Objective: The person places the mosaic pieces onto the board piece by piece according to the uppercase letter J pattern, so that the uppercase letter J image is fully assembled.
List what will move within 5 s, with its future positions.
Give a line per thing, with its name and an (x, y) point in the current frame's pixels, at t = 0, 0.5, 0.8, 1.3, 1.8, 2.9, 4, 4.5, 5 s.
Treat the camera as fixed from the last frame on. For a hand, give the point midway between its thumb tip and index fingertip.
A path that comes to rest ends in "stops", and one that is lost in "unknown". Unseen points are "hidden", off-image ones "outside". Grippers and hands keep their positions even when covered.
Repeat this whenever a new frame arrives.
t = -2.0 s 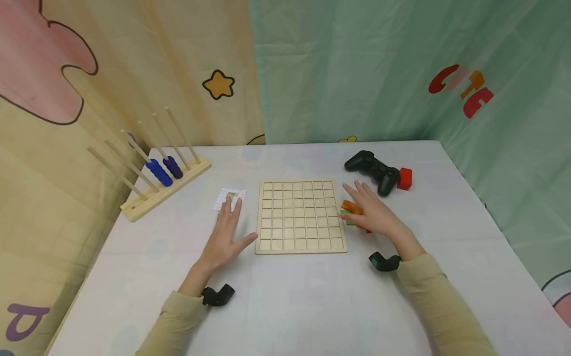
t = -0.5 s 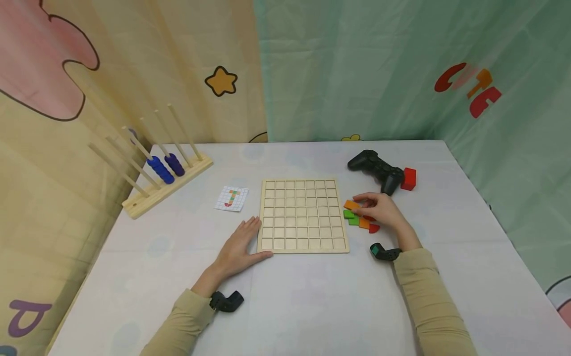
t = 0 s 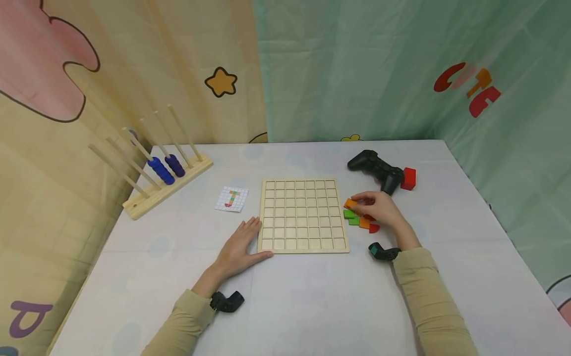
orange square tile: (351, 203) (310, 194) (293, 191) stops
right hand: (350, 203) (309, 193) (290, 191) (287, 194) (293, 190) (347, 201) (348, 212) stops

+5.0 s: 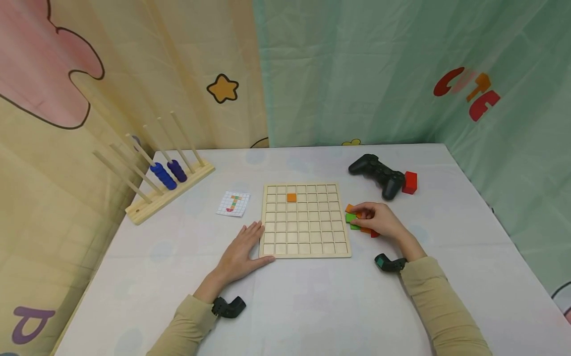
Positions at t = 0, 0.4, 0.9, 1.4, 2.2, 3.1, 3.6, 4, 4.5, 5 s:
green square tile: (351, 218) (351, 218) (335, 213) (305, 198) stops
right hand: (350, 217) (350, 218) (332, 214) (302, 197) (304, 195) (350, 196) (351, 204) stops

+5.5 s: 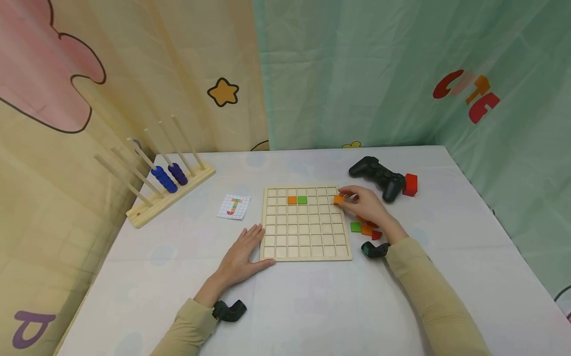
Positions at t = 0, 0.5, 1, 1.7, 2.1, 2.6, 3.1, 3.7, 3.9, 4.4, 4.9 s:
orange square tile: (339, 200) (313, 199) stops
right hand: (337, 198) (311, 196) (311, 197) (347, 198) (355, 207) (359, 212) (359, 213) (359, 213) (360, 214) (360, 213) (355, 212)

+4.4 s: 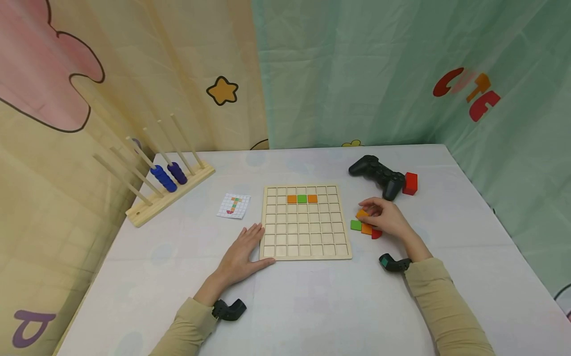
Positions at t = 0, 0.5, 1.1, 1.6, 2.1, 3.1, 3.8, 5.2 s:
orange square tile: (361, 214) (356, 211) (319, 207) (302, 207) stops
right hand: (359, 212) (355, 211) (317, 204) (301, 204) (301, 206) (350, 205) (355, 214) (355, 221)

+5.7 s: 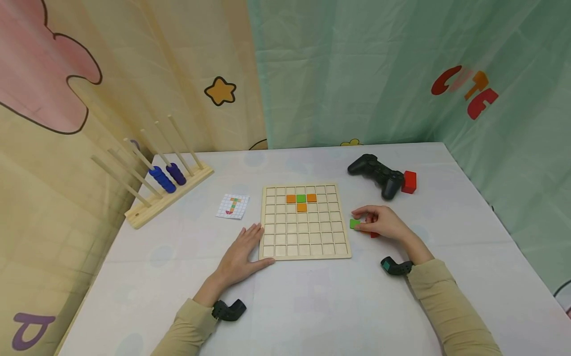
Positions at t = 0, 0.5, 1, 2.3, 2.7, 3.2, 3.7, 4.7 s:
green square tile: (354, 223) (354, 224) (356, 223) (339, 219) (317, 215) (302, 215) stops
right hand: (353, 222) (354, 223) (353, 223) (338, 215) (318, 211) (302, 213) (305, 216) (353, 209)

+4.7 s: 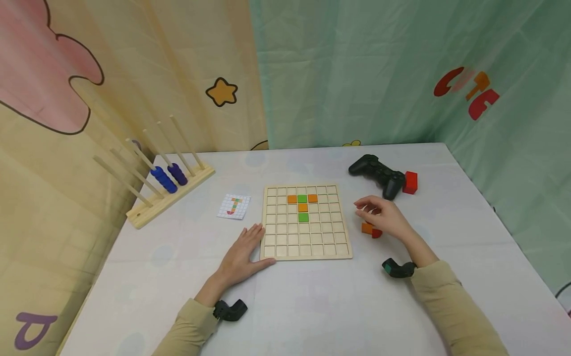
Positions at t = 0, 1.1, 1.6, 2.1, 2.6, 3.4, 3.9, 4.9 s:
orange square tile: (367, 228) (367, 228) (366, 228) (367, 228) (367, 228) (367, 229) (354, 227) (304, 226)
right hand: (354, 210) (365, 223) (364, 227) (363, 228) (363, 229) (362, 231) (353, 227) (302, 223)

